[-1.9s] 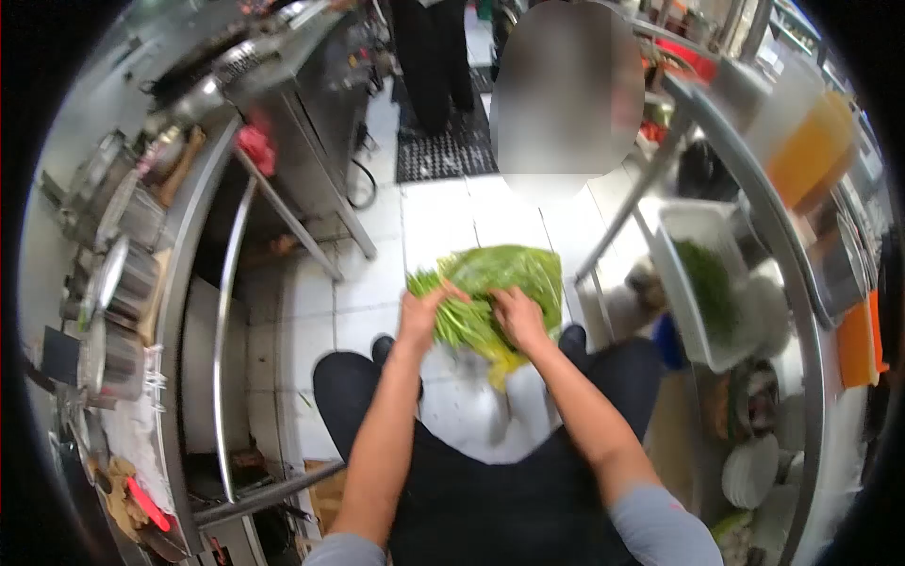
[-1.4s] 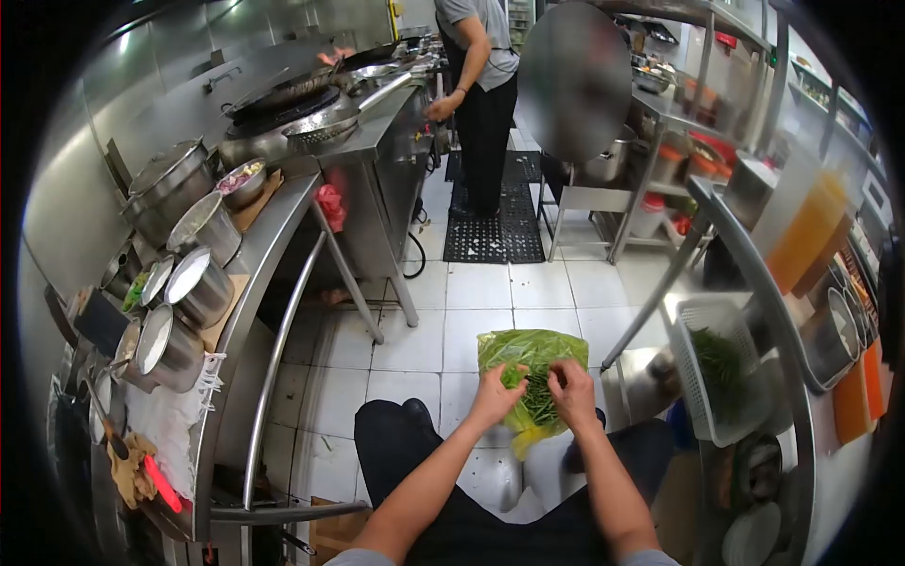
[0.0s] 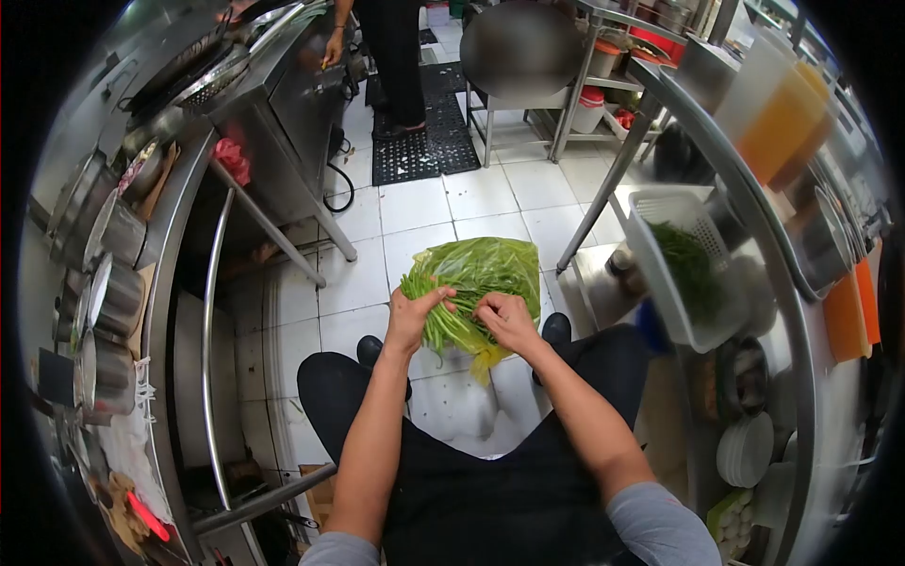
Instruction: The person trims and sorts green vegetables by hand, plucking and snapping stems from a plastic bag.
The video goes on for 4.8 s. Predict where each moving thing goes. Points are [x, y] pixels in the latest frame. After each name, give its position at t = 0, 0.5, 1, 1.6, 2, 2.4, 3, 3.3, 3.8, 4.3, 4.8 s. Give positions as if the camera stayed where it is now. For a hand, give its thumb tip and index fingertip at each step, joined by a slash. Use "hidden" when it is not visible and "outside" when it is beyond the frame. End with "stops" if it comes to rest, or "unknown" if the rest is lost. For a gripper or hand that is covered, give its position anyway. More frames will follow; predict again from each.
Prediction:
bunch of green vegetable stems: [434, 308] [411, 297] [455, 302] [456, 307] [425, 302] [424, 302] [401, 294] [437, 297] [440, 309] [427, 304] [399, 297]
left hand: [444, 289]/[440, 281] [416, 278]/[420, 277] [461, 310]/[460, 291] [469, 311]/[465, 300] [436, 284]/[437, 283] [434, 283]/[434, 281] [408, 274]/[411, 277] [446, 294]/[442, 288] [457, 295]/[455, 290] [437, 286]/[433, 277] [402, 275]/[404, 274]
right hand: [478, 309]/[476, 312] [459, 308]/[458, 301] [475, 309]/[485, 310] [483, 304]/[485, 302] [491, 300]/[486, 293] [482, 301]/[484, 304] [457, 321]/[459, 317] [484, 304]/[487, 305] [488, 293]/[491, 297] [473, 310]/[471, 311] [454, 323]/[456, 317]

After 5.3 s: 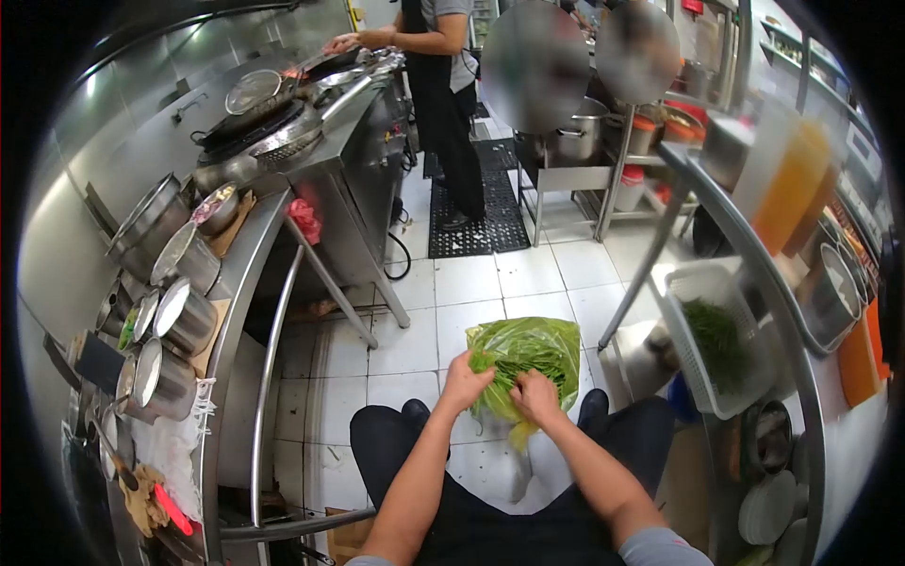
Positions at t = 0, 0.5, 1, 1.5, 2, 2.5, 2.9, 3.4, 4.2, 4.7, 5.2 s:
bunch of green vegetable stems: [482, 372] [504, 375] [487, 377] [484, 379] [457, 365] [496, 370] [496, 378] [500, 380] [492, 384] [474, 376] [477, 376]
left hand: [493, 369]/[487, 360] [511, 381]/[507, 365] [497, 363]/[499, 360] [494, 363]/[495, 359] [460, 343]/[464, 349] [503, 371]/[501, 361] [508, 383]/[501, 370] [508, 384]/[505, 372] [506, 381]/[507, 372] [489, 361]/[491, 362] [494, 368]/[494, 362]
right hand: [514, 389]/[520, 386] [529, 382]/[534, 380] [513, 388]/[512, 382] [514, 389]/[514, 391] [511, 388]/[512, 383] [529, 382]/[528, 375] [532, 373]/[532, 366] [524, 379]/[526, 377] [545, 359]/[547, 360] [509, 392]/[507, 395] [518, 374]/[521, 375]

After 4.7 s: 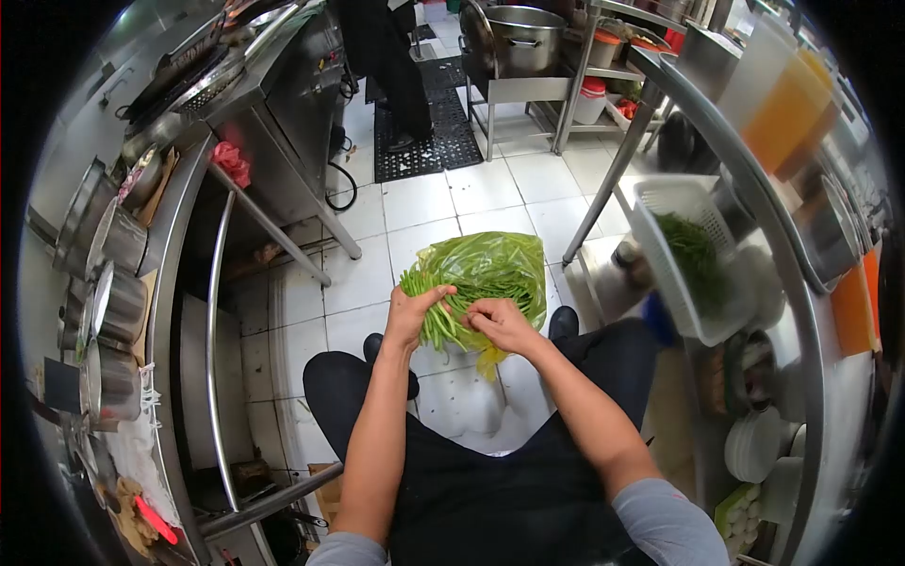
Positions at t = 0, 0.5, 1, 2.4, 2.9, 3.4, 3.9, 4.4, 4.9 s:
bunch of green vegetable stems: [428, 304] [433, 304] [405, 297] [429, 302] [383, 294] [409, 292] [450, 305] [437, 307] [412, 299]
left hand: [443, 285]/[447, 287] [450, 293]/[450, 286] [409, 273]/[410, 275] [433, 284]/[430, 270] [378, 269]/[385, 271] [424, 277]/[417, 271] [467, 311]/[461, 299] [451, 299]/[448, 293] [426, 286]/[422, 282]
right hand: [471, 318]/[469, 322] [478, 297]/[482, 298] [460, 307]/[464, 303] [476, 306]/[474, 308] [474, 297]/[475, 291] [468, 293]/[471, 292] [477, 307]/[478, 304] [486, 311]/[480, 303] [484, 294]/[486, 289]

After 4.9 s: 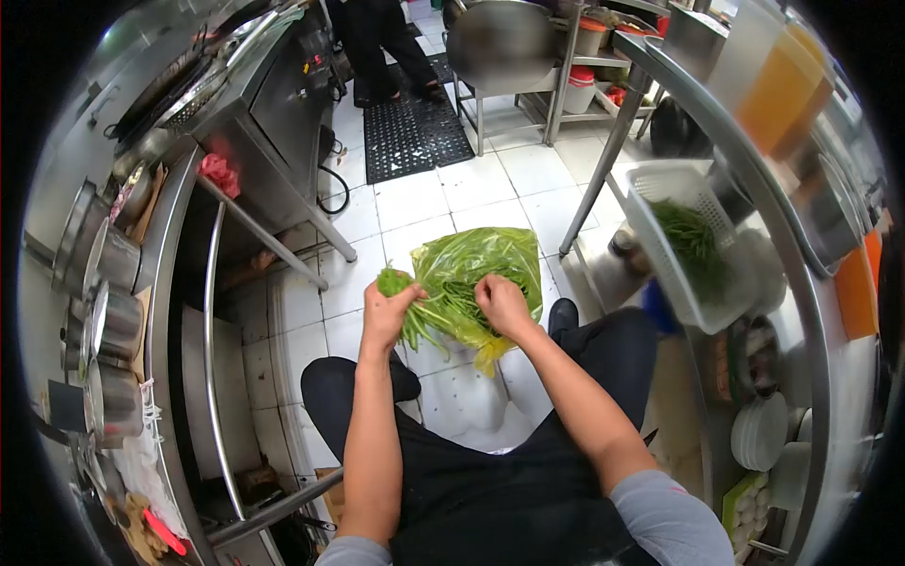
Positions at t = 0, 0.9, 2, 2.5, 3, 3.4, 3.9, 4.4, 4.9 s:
bunch of green vegetable stems: [404, 300] [430, 302] [427, 304] [427, 302] [435, 301] [423, 300] [451, 299] [454, 301] [415, 303]
left hand: [418, 286]/[414, 283] [442, 292]/[435, 284] [444, 290]/[437, 282] [439, 288]/[430, 278] [448, 285]/[440, 278] [436, 288]/[428, 278] [459, 305]/[447, 286] [468, 304]/[459, 291] [427, 285]/[422, 275]
right hand: [479, 291]/[481, 286] [484, 289]/[489, 283] [475, 303]/[469, 296] [475, 292]/[472, 294] [468, 301]/[466, 300] [500, 283]/[499, 277] [493, 296]/[490, 293] [484, 286]/[487, 287] [467, 308]/[467, 308]

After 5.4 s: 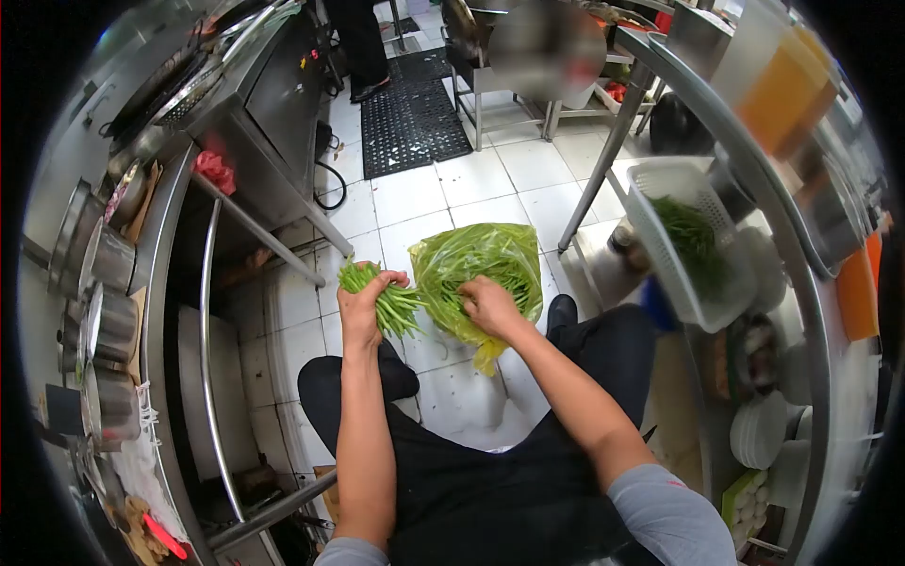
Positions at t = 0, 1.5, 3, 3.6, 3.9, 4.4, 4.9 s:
bunch of green vegetable stems: [380, 296] [428, 313] [410, 300] [451, 303] [450, 306] [448, 307] [420, 306]
left hand: [389, 273]/[379, 268] [446, 304]/[439, 294] [420, 283]/[413, 280] [469, 305]/[463, 293] [465, 311]/[459, 297] [455, 316]/[448, 294] [428, 284]/[419, 275]
right hand: [466, 302]/[464, 293] [491, 278]/[493, 272] [477, 299]/[480, 291] [479, 297]/[479, 289] [472, 304]/[472, 299] [475, 312]/[477, 308] [471, 307]/[463, 303]

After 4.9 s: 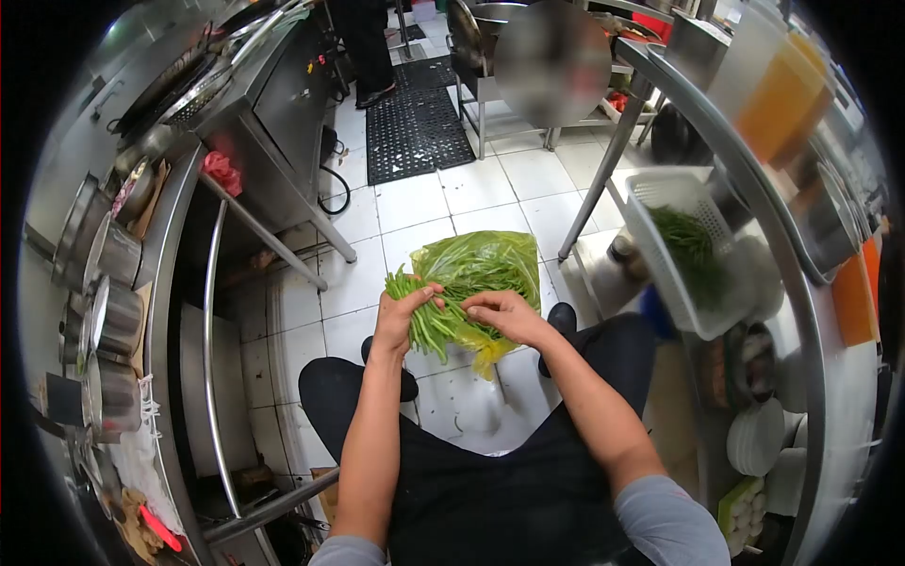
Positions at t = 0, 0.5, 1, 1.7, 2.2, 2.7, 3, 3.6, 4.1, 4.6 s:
bunch of green vegetable stems: [420, 310] [411, 304] [387, 303] [419, 308] [434, 321] [439, 322] [423, 312] [403, 301] [386, 303] [442, 304]
left hand: [429, 289]/[420, 279] [417, 283]/[411, 280] [391, 278]/[388, 267] [435, 295]/[431, 291] [452, 307]/[444, 300] [460, 320]/[453, 313] [439, 297]/[434, 290] [411, 283]/[403, 279] [394, 282]/[387, 276] [461, 305]/[448, 294]
right hand: [470, 312]/[463, 309] [476, 290]/[472, 294] [447, 322]/[448, 314] [485, 308]/[480, 294] [462, 324]/[459, 320] [474, 306]/[477, 305] [473, 314]/[471, 312] [479, 295]/[482, 297] [448, 317]/[446, 307] [477, 300]/[480, 297]

